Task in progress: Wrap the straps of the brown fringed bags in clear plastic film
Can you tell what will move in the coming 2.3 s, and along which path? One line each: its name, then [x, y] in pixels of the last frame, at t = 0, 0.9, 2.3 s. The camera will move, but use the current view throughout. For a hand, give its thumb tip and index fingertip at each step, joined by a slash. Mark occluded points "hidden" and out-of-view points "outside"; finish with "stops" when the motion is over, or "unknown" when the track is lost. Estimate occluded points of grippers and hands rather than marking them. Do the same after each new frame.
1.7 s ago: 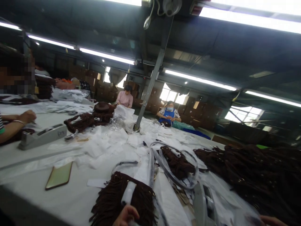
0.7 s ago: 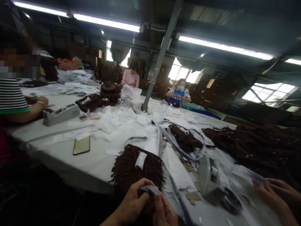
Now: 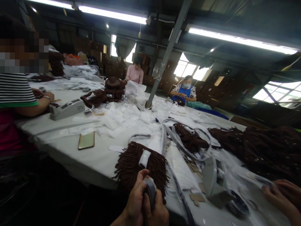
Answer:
plastic-wrapped bag strap: [150, 190] [152, 196] [146, 185]
left hand: [149, 180]/[146, 172] [153, 171]/[154, 178] [140, 157]/[141, 168]
right hand: [147, 192]/[148, 190] [149, 199]/[150, 199] [155, 197]/[148, 188]

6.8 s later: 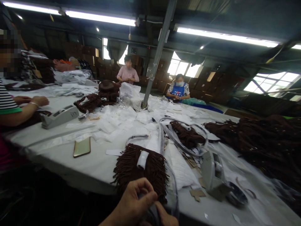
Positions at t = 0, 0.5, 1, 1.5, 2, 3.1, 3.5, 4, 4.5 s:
plastic-wrapped bag strap: [151, 212] [151, 211] [137, 176] [138, 191] [145, 202] [148, 191] [152, 193] [151, 194] [146, 188]
left hand: [156, 192]/[151, 197] [156, 192]/[151, 193] [127, 157]/[124, 156] [136, 162]/[133, 165] [153, 193]/[153, 193] [147, 167]/[142, 174] [157, 176]/[149, 179] [158, 177]/[150, 180] [142, 160]/[138, 167]

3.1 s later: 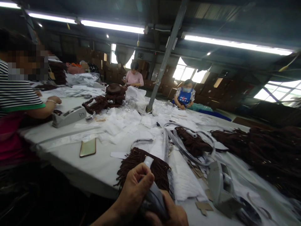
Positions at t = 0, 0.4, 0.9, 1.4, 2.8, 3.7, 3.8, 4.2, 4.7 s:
plastic-wrapped bag strap: [154, 200] [158, 203] [156, 203] [152, 196] [161, 194] [149, 154] [152, 149] [169, 157] [169, 166]
left hand: [154, 175]/[148, 182] [165, 185]/[156, 187] [165, 186]/[156, 188] [149, 166]/[143, 173] [169, 187]/[166, 184] [156, 138]/[151, 139] [159, 134]/[153, 135] [178, 146]/[170, 147] [182, 152]/[171, 151]
right hand: [148, 209]/[152, 194] [154, 205]/[153, 194] [150, 212]/[151, 196] [148, 214]/[152, 196] [156, 192]/[154, 184] [174, 164]/[171, 155] [173, 162]/[170, 154] [180, 151]/[173, 153] [186, 154]/[182, 162]

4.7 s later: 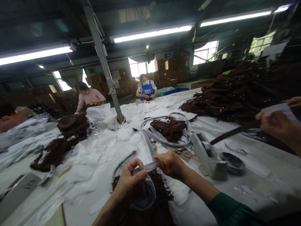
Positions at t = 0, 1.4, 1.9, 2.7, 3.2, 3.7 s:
plastic-wrapped bag strap: [142, 190] [144, 172] [147, 176] [143, 175] [147, 181] [146, 189]
left hand: [145, 165]/[139, 166] [142, 156]/[138, 157] [149, 170]/[150, 177] [145, 159]/[147, 168] [144, 167]/[144, 179] [143, 176]/[147, 187]
right hand: [154, 158]/[158, 166] [148, 177]/[148, 173] [151, 174]/[151, 171] [144, 172]/[148, 166] [143, 180]/[150, 172] [147, 184]/[153, 181]

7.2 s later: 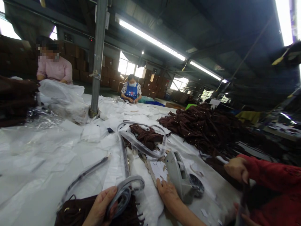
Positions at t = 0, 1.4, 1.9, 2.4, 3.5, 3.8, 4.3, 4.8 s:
plastic-wrapped bag strap: [124, 195] hidden [134, 202] [133, 197] [129, 195] [127, 199] outside outside
small cardboard strip: hidden [153, 174] [161, 178] [158, 205] [164, 197] outside outside outside
right hand: [165, 188]/[157, 180] [156, 182]/[154, 180] [167, 185]/[165, 187] [160, 212]/[160, 207] [168, 203]/[164, 209] outside outside outside

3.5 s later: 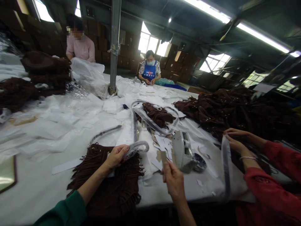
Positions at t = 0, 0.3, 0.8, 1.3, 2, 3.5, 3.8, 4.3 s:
plastic-wrapped bag strap: [135, 149] [133, 151] [136, 165] [133, 172] [131, 173] [123, 169] [121, 172] [123, 171]
small cardboard strip: [164, 158] [137, 169] [132, 172] [125, 167] [121, 166] [125, 164] [125, 163] [124, 160]
left hand: [129, 146]/[127, 154] [127, 143]/[125, 153] [130, 165]/[130, 172] [127, 173]/[116, 150] [126, 174]/[129, 170] [127, 169]/[128, 168] [125, 166]/[123, 168] [124, 157]/[119, 165]
right hand: [165, 162]/[162, 167] [138, 169]/[137, 181] [131, 167]/[127, 174] [127, 178]/[123, 179] [124, 175]/[122, 182] [127, 172]/[127, 162] [129, 172]/[123, 163] [128, 172]/[124, 169]

